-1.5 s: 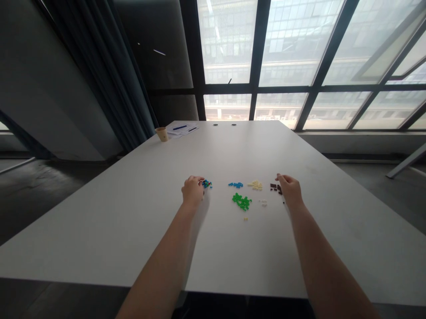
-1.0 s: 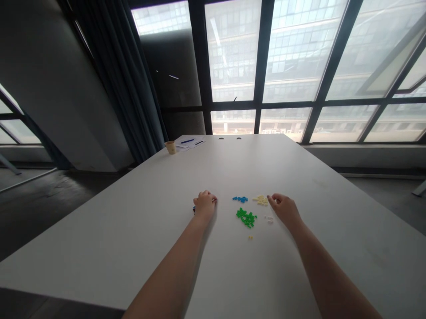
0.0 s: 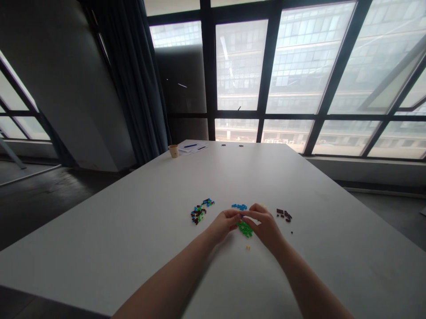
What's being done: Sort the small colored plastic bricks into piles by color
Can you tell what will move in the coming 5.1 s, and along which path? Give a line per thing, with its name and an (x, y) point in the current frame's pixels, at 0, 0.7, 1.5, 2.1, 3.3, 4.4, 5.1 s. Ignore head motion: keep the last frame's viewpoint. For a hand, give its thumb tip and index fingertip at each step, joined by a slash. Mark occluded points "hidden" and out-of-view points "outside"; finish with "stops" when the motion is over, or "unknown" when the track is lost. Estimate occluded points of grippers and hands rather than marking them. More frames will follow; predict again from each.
small blue brick: (241, 215) (243, 215) (240, 201) hidden hidden hidden hidden
small blue brick: hidden hidden hidden hidden (245, 218) (243, 201) hidden
left hand: (242, 215)/(246, 215) (243, 214)/(248, 218) (213, 204)/(214, 203) (213, 203)/(216, 206) (245, 215)/(247, 219) (216, 195)/(218, 197) (213, 204)/(217, 203)
right hand: (244, 217)/(239, 213) (245, 217)/(241, 215) (242, 201)/(239, 203) (255, 204)/(250, 204) (249, 218)/(245, 217) (245, 200)/(243, 202) (253, 206)/(252, 208)

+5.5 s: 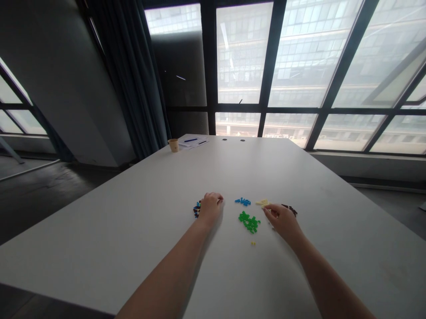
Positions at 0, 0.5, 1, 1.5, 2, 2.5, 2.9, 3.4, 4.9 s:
small green brick: hidden (248, 211) (249, 213) (250, 215) (239, 228) (239, 227) (252, 211) (255, 215) (248, 221)
left hand: (222, 200)/(225, 202) (248, 212)/(249, 206) (250, 215)/(250, 208) (249, 216)/(250, 209) (239, 208)/(242, 205) (239, 228)/(240, 229) (253, 212)/(253, 210) (254, 215)/(252, 206) (243, 206)/(240, 199)
right hand: (266, 209)/(264, 212) (258, 213)/(253, 210) (254, 216)/(250, 214) (253, 218)/(248, 216) (255, 219)/(250, 218) (254, 219)/(250, 219) (262, 211)/(257, 211) (262, 211)/(257, 210) (249, 220)/(246, 223)

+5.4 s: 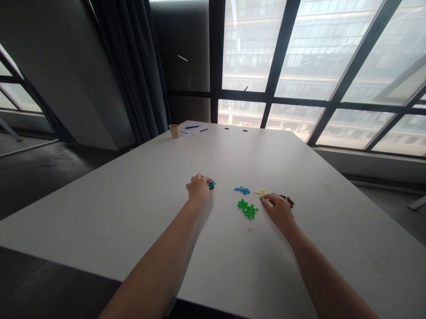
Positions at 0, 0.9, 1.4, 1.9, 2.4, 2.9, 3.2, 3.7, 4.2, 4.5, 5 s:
small red brick: hidden hidden (237, 193) (250, 202) (249, 203) (291, 195) (303, 203) stops
left hand: (206, 182)/(212, 182) (213, 187)/(215, 191) (237, 194)/(240, 194) (252, 202)/(247, 197) (251, 200)/(247, 200) (248, 196)/(243, 196) (247, 195)/(242, 196) (207, 182)/(211, 181) (213, 185)/(214, 186) stops
right hand: (263, 198)/(261, 202) (259, 201)/(256, 204) (257, 200)/(253, 199) (253, 203)/(251, 203) (253, 204)/(249, 201) (291, 193)/(290, 192) (305, 203)/(304, 202) (271, 207)/(268, 210) (262, 212)/(258, 215) stops

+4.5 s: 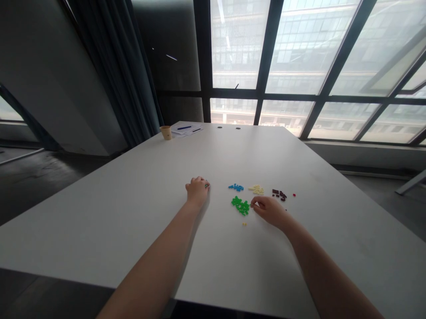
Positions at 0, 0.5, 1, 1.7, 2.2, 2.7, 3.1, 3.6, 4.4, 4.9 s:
small green brick: hidden hidden (235, 187) (240, 198) (242, 202) (251, 210) hidden hidden hidden hidden
left hand: (208, 186)/(210, 186) (206, 185)/(209, 186) (232, 190)/(230, 185) (240, 198)/(240, 194) (244, 202)/(242, 200) (227, 188)/(225, 187) (199, 181)/(202, 181) (204, 187)/(204, 188) (204, 186)/(204, 188) (231, 191)/(232, 189)
right hand: (256, 207)/(252, 210) (257, 206)/(252, 209) (255, 205)/(250, 206) (247, 204)/(242, 200) (246, 203)/(242, 204) (253, 209)/(249, 211) (265, 194)/(263, 195) (262, 198)/(257, 198) (259, 199)/(256, 200) (254, 197)/(251, 196)

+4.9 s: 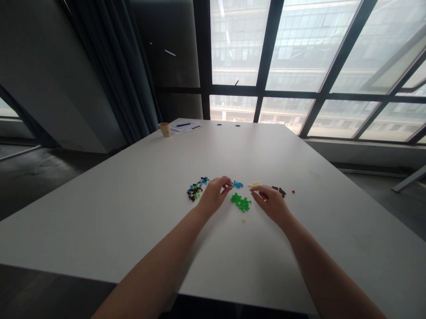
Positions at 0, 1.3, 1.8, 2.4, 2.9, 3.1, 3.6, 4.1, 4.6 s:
small green brick: (232, 186) (253, 206) hidden hidden hidden hidden hidden hidden hidden
small green brick: hidden hidden hidden hidden (225, 185) (237, 190) (243, 196) (250, 197) (250, 205)
left hand: (230, 188)/(231, 186) (203, 190)/(207, 188) (199, 194)/(201, 194) (200, 191)/(200, 189) (224, 188)/(225, 188) (239, 193)/(239, 192) (242, 197)/(242, 198) (232, 192)/(234, 193) (201, 197)/(202, 195)
right hand: (253, 194)/(250, 193) (257, 205)/(256, 207) (258, 200)/(257, 202) (259, 198)/(258, 199) (257, 196)/(255, 197) (252, 195)/(249, 192) (247, 199)/(243, 196) (251, 200)/(248, 198) (252, 205)/(248, 205)

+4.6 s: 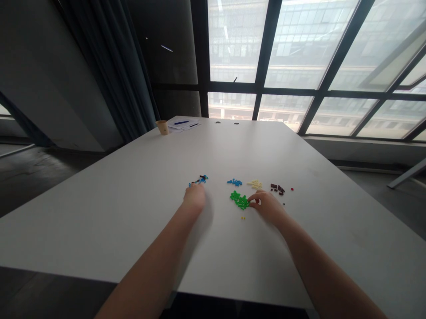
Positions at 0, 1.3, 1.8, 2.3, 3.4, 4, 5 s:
small brown brick: hidden hidden (212, 185) (236, 188) (264, 189) (270, 186) hidden
right hand: (251, 203)/(247, 202) (254, 197)/(251, 197) (254, 197)/(251, 198) (252, 195)/(249, 195) (266, 188)/(264, 189) (272, 185)/(269, 186) (256, 187)/(254, 188)

